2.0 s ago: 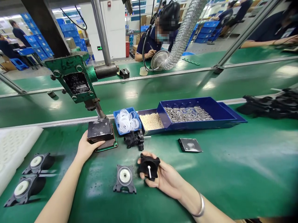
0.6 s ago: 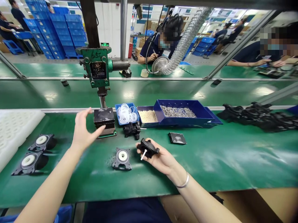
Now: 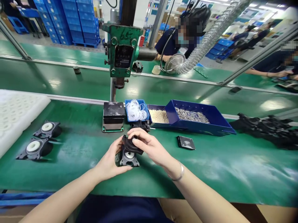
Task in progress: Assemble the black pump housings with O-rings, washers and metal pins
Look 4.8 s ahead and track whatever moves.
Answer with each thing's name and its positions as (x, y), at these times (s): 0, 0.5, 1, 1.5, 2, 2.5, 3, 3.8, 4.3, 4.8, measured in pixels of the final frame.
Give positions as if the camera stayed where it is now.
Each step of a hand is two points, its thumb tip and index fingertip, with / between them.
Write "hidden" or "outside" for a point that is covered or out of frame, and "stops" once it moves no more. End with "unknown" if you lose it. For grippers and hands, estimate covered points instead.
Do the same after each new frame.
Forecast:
black pump cover with shaft: (132, 145) (132, 145) (130, 154) (129, 156) (128, 155) (128, 155) (129, 154) (113, 100) (113, 100) (137, 146)
black pump housing with white rotor: (129, 159) (129, 158) (126, 162) (125, 162) (125, 162) (124, 162) (128, 162) (112, 108) (112, 108) (137, 154)
press lever with red knob: (157, 25) (157, 25) (157, 25) (157, 25) (157, 25) (157, 25) (157, 25) (163, 41) (170, 62) outside
left hand: (130, 167)/(122, 137) (131, 168)/(124, 137) (131, 169)/(125, 138) (132, 168)/(125, 137) (131, 170)/(125, 138) (131, 169)/(126, 141) (129, 171)/(129, 148) (114, 112)/(112, 95) (115, 109)/(111, 93) (135, 159)/(137, 143)
right hand: (134, 140)/(130, 139) (135, 144)/(131, 143) (129, 158)/(126, 155) (130, 158)/(127, 155) (129, 158)/(126, 156) (129, 157)/(126, 155) (137, 136)/(136, 121) unknown

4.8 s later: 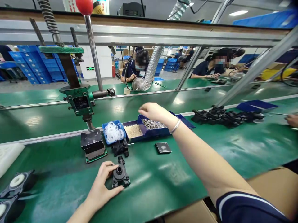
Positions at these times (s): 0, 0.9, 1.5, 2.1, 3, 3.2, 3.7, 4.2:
black pump housing with white rotor: (121, 180) (126, 178) stops
small bunch of metal pins: hidden (152, 116) (127, 152) (131, 159) (128, 159) (130, 161) (129, 162) hidden
left hand: (120, 186)/(119, 168) (123, 184)/(123, 164) (120, 161)/(124, 158) (119, 182)/(123, 183) (119, 185)/(121, 180) (119, 186)/(122, 182) (119, 184)/(122, 185) (118, 183)/(118, 178)
right hand: (139, 112)/(140, 113) (150, 113)/(151, 116) (131, 145)/(131, 151) (132, 160)/(132, 163) (132, 162)/(128, 161) (133, 163)/(130, 162) (133, 164)/(132, 165) (142, 156)/(134, 151)

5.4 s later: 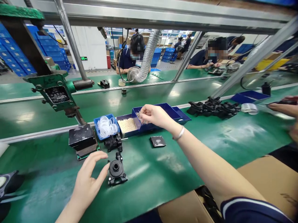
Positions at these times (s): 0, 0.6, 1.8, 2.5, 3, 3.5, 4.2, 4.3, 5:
black pump cover with shaft: (116, 168) (116, 168) (117, 170) (131, 176) (206, 136) hidden hidden hidden hidden
black pump housing with white rotor: (117, 178) (117, 178) (117, 180) (132, 187) (205, 142) hidden hidden hidden hidden
black pump cover with shaft: (110, 144) (110, 144) (110, 144) (110, 144) (110, 144) (110, 144) (107, 150) (107, 150) (105, 154)
black pump housing with white rotor: outside outside outside outside outside outside outside outside (102, 178)
left hand: (106, 164)/(107, 157) (108, 154)/(107, 156) (120, 186)/(113, 157) (133, 196)/(123, 166) unknown
right hand: (141, 116)/(140, 117) (124, 149)/(125, 152) (129, 177)/(122, 173) (132, 194)/(132, 167) (203, 139)/(214, 132) (203, 131)/(213, 125) (105, 151)/(109, 149) (106, 152)/(108, 151) (106, 147)/(103, 149)

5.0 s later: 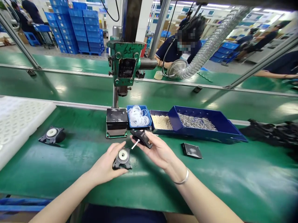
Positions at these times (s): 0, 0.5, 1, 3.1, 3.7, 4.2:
black pump cover with shaft: (141, 138) (125, 147) (125, 157) (121, 119) (141, 158) (147, 156)
black pump housing with white rotor: (122, 158) (123, 163) (122, 165) (119, 129) (139, 166) (144, 165)
press lever with red knob: (159, 28) hidden hidden outside outside outside
left hand: (124, 170)/(125, 143) (125, 170)/(118, 139) (126, 171)/(119, 141) (123, 135)/(122, 116) (137, 164)/(142, 153) (142, 156)/(142, 136)
right hand: (145, 132)/(140, 133) (125, 147)/(125, 143) (124, 160)/(122, 154) unknown

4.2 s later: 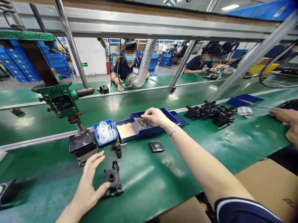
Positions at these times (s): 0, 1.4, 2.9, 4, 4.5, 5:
small bunch of metal pins: (143, 116) (124, 157) (118, 167) hidden hidden hidden
left hand: (108, 179)/(105, 158) (105, 171)/(107, 172) (105, 193)/(109, 190) (115, 195)/(108, 165) (116, 190)/(108, 165) (118, 195)/(109, 167)
right hand: (140, 117)/(146, 119) (124, 155)/(127, 160) (118, 167)/(119, 164) (142, 124)/(141, 122) (145, 118)/(143, 118) (121, 180)/(122, 181)

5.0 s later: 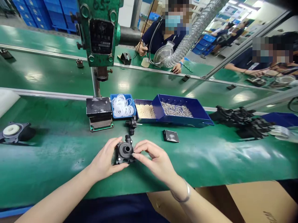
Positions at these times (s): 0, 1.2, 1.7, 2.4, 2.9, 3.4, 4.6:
black pump cover with shaft: (126, 150) (187, 150) (255, 124) hidden hidden hidden hidden
black pump housing with white rotor: (125, 158) (184, 155) (249, 128) hidden hidden hidden hidden
black pump cover with shaft: (132, 125) (132, 125) (132, 125) (132, 125) (129, 123) (130, 134) (119, 133)
black pump housing with white rotor: (14, 132) (14, 132) (14, 132) (14, 132) (8, 140) (90, 156) (104, 151)
right hand: (136, 154)/(136, 155) (180, 154)/(182, 145) (241, 127)/(257, 124) (181, 138)/(180, 131) (129, 128)/(127, 128) (130, 136)/(129, 133) (121, 126)/(118, 128)

